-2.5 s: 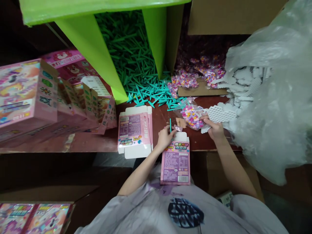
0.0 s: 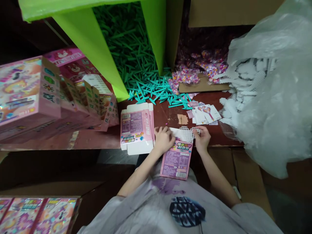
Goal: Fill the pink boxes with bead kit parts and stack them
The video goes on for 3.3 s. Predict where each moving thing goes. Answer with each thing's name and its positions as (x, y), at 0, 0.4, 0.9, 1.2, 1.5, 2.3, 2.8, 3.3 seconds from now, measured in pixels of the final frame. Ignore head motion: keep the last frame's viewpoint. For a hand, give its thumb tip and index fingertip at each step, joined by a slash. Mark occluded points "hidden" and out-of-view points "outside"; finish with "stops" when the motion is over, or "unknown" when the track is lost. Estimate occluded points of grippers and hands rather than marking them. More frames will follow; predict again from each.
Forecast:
white plastic pegboard: (187, 134) (181, 140) (181, 139) (180, 140) hidden hidden hidden hidden
left hand: (174, 136)/(173, 136) (175, 140)/(174, 143) (174, 139)/(172, 143) (175, 142)/(172, 144) (175, 142)/(172, 144) (181, 153)/(166, 133) (166, 142)/(164, 134) (174, 144)/(173, 139)
right hand: (193, 130)/(195, 129) (188, 137)/(191, 141) (186, 134)/(186, 135) (182, 137)/(185, 138) (182, 140)/(187, 145) (181, 151)/(185, 145) (187, 146)/(184, 141) (186, 145)/(188, 141)

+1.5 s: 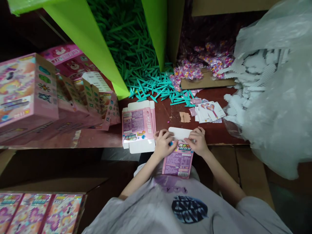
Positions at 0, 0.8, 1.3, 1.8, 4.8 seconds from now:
pink bead kit box: (178, 157) (180, 156) (180, 157) (179, 157) outside
pink bead kit box: (137, 126) (137, 126) (137, 126) (137, 126) (149, 127)
left hand: (177, 141)/(174, 142) (183, 152)/(168, 132) (168, 141)/(166, 133) (176, 143)/(175, 138) (118, 138)/(109, 136)
right hand: (184, 139)/(190, 144) (184, 150)/(187, 144) (190, 145)/(187, 140) (189, 144)/(190, 140) (160, 127)/(163, 121)

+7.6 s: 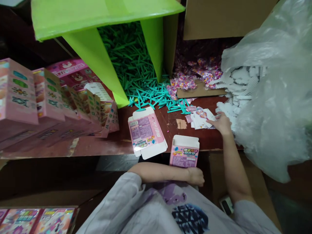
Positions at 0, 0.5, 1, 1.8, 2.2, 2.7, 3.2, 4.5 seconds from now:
pink bead kit box: (184, 155) (183, 155) (179, 158) (179, 158) (179, 158) (179, 160) (180, 159) (178, 165)
white picture card: (204, 118) (209, 114) (181, 139) hidden hidden hidden hidden hidden
teal plastic tool: hidden hidden hidden (185, 107) (191, 119) hidden hidden hidden
white plastic pegboard: hidden hidden hidden (221, 88) (191, 88) (222, 97) (209, 117) hidden
bag of colorful beads: hidden hidden hidden hidden hidden (206, 96) (194, 114) hidden
left hand: (196, 183)/(193, 185) (196, 187)/(194, 188) (176, 112)/(177, 110) (167, 107)/(169, 106) (187, 119)/(187, 119) (180, 139)/(182, 139) (180, 133)/(179, 124) (174, 145)/(175, 150)
right hand: (207, 121)/(217, 114) (215, 115)/(217, 116) (190, 136)/(189, 138) (218, 92)/(221, 87) (192, 90)/(192, 89) (216, 93)/(213, 97) (203, 111)/(202, 115) (193, 144)/(191, 138)

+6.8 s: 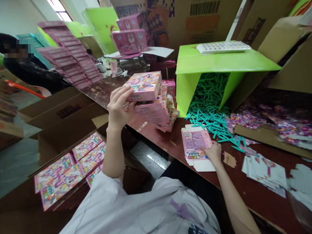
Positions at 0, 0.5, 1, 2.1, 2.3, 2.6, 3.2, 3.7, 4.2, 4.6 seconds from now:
pink bead kit box: (198, 148) (203, 151) (208, 156) (208, 162) (210, 162) (206, 173) (201, 178) (202, 180) (249, 209) (223, 184)
left hand: (137, 102)/(132, 90) (186, 142)/(197, 142) (195, 145)/(199, 147) (208, 157)/(205, 160) (216, 166)/(213, 166) (206, 161)/(197, 150) (201, 151)/(202, 150) (204, 157)/(202, 159) (240, 184)/(241, 178) outside/(261, 230)
right hand: (201, 146)/(212, 141) (217, 150)/(217, 149) (212, 164)/(219, 159) (202, 179)/(220, 170) (202, 177)/(206, 174) (217, 178)/(221, 168) (221, 161)/(222, 161) (219, 170)/(217, 172) (282, 176)/(289, 177) (270, 171)/(295, 175)

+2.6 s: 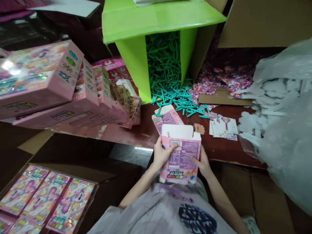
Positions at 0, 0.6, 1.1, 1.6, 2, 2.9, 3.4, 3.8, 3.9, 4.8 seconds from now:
pink bead kit box: (180, 156) (178, 161) (179, 163) (215, 184) (197, 154) (195, 159) (193, 162) (195, 162) (197, 162) (201, 164)
white picture card: (224, 125) (224, 125) (224, 125) (224, 125) (224, 125) (231, 121) (201, 142) (204, 134) (201, 137) hidden
left hand: (178, 144)/(169, 136) (172, 136)/(173, 133) (175, 140)/(175, 142) (206, 162)/(207, 154) (229, 180)/(226, 175) unknown
right hand: (190, 156)/(192, 143) (191, 138)/(192, 137) (191, 146)/(190, 148) (234, 129)/(238, 127) (226, 128)/(240, 124) (227, 128)/(227, 131) (207, 140)/(209, 142) (206, 134)/(207, 135) (204, 135)/(205, 137) (247, 119)/(254, 117)

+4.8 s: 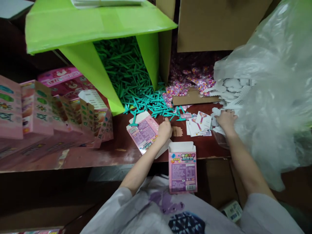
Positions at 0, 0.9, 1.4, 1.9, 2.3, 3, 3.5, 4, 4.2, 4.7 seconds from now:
pink bead kit box: (183, 169) (183, 169) (183, 170) (185, 171) (185, 172) (183, 172) (185, 174) (173, 166) (168, 169) (162, 174)
teal plastic tool: hidden (179, 115) (189, 151) hidden hidden hidden hidden hidden hidden hidden
white plastic pegboard: (217, 116) (216, 88) (220, 91) (199, 129) (182, 140) (187, 147) hidden hidden hidden hidden
bag of colorful beads: hidden (205, 88) (206, 96) (194, 122) (182, 138) (174, 149) hidden hidden hidden hidden
left hand: (167, 126)/(168, 122) (179, 122)/(178, 126) (184, 149)/(180, 148) (179, 147)/(175, 154) (171, 143)/(171, 140) (176, 141)/(175, 143) (187, 159)/(183, 156) (159, 151)/(162, 150) (153, 152)/(156, 147) (154, 154)/(155, 156)
right hand: (217, 115)/(222, 112) (211, 93)/(209, 88) (216, 92)/(215, 90) (204, 116)/(203, 123) (190, 130)/(188, 131) (190, 142)/(190, 142) (191, 148)/(193, 154) (189, 152)/(181, 152) (182, 149)/(175, 149) (173, 155)/(172, 154)

